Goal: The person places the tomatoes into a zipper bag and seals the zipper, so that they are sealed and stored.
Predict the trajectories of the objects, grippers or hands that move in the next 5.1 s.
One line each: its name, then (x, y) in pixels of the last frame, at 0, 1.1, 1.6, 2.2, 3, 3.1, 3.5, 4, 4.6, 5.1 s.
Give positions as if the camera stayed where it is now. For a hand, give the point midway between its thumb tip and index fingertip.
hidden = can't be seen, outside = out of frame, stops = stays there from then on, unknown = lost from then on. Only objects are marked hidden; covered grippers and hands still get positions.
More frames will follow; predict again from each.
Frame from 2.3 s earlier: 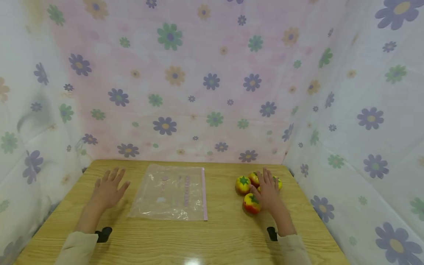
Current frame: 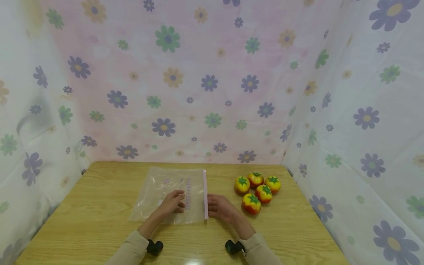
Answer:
clear zipper bag with pink zipper: (172, 195) (173, 196) (170, 197) (167, 201) (171, 204) (171, 204) (172, 209) (168, 205) (165, 204) (165, 203)
left hand: (187, 195) (197, 194) (197, 192) (196, 191) (194, 191) (193, 190) (191, 195) (187, 189) (191, 185) (186, 184)
right hand: (210, 198) (203, 192) (198, 193) (197, 194) (203, 194) (204, 194) (203, 198) (203, 199) (199, 193) (200, 194)

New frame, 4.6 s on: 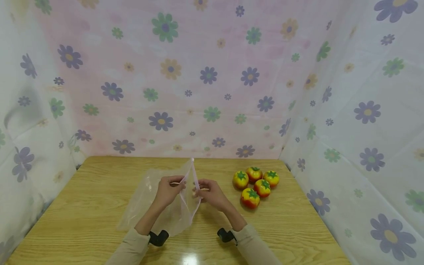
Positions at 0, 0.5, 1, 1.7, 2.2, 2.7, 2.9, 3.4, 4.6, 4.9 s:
clear zipper bag with pink zipper: (163, 200) (163, 199) (170, 194) (170, 195) (165, 198) (167, 199) stops
left hand: (189, 181) (185, 179) (162, 182) (160, 183) (174, 180) (181, 182) stops
right hand: (197, 189) (198, 189) (208, 191) (209, 191) (206, 189) (212, 190) (216, 189) (225, 188) (258, 191) (261, 197)

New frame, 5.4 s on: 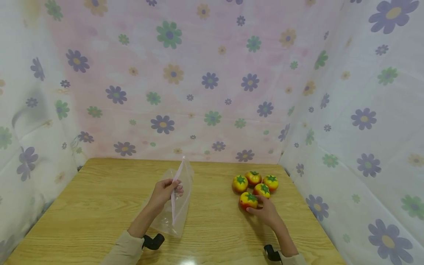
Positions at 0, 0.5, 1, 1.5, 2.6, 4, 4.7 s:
yellow-red tomato with green top: (248, 202) (248, 202) (248, 200) (247, 195) (228, 197) (193, 181) (201, 193)
right hand: (256, 204) (254, 202) (254, 200) (251, 195) (234, 198) (199, 183) (206, 193)

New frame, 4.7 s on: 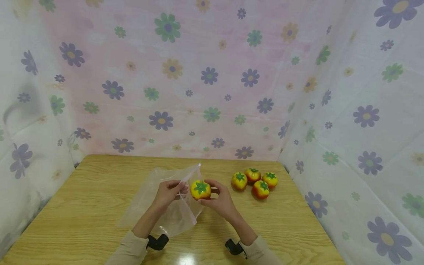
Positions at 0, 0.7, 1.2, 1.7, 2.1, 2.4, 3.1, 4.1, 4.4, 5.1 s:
yellow-red tomato with green top: (200, 191) (198, 192) (196, 192) (194, 194) (194, 194) (194, 194) (193, 196) (191, 199) stops
right hand: (205, 191) (202, 194) (201, 194) (197, 196) (199, 196) (199, 196) (199, 194) (221, 187) (224, 188) (240, 182)

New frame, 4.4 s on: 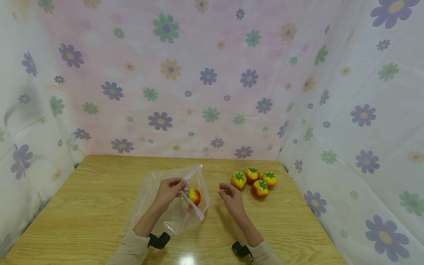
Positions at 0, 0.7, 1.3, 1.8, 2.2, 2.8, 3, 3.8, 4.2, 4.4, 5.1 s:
yellow-red tomato with green top: (239, 180) (239, 180) (238, 180) (236, 180) (232, 180) (227, 181) (226, 181) (227, 182) (226, 182) (226, 183) (225, 187)
right hand: (224, 188) (239, 182) (244, 179) (243, 179) (239, 179) (234, 178) (233, 178) (231, 180) (231, 180) (231, 181) (229, 185)

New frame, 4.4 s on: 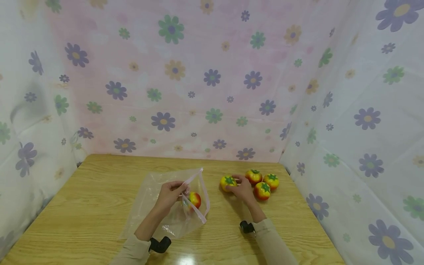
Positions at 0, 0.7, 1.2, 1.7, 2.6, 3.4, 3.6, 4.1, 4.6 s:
yellow-red tomato with green top: (229, 184) (227, 188) (224, 190) (219, 193) (209, 200) (204, 202) (203, 202) (200, 203) (197, 203)
right hand: (233, 182) (231, 187) (228, 188) (223, 191) (213, 199) (208, 202) (206, 202) stops

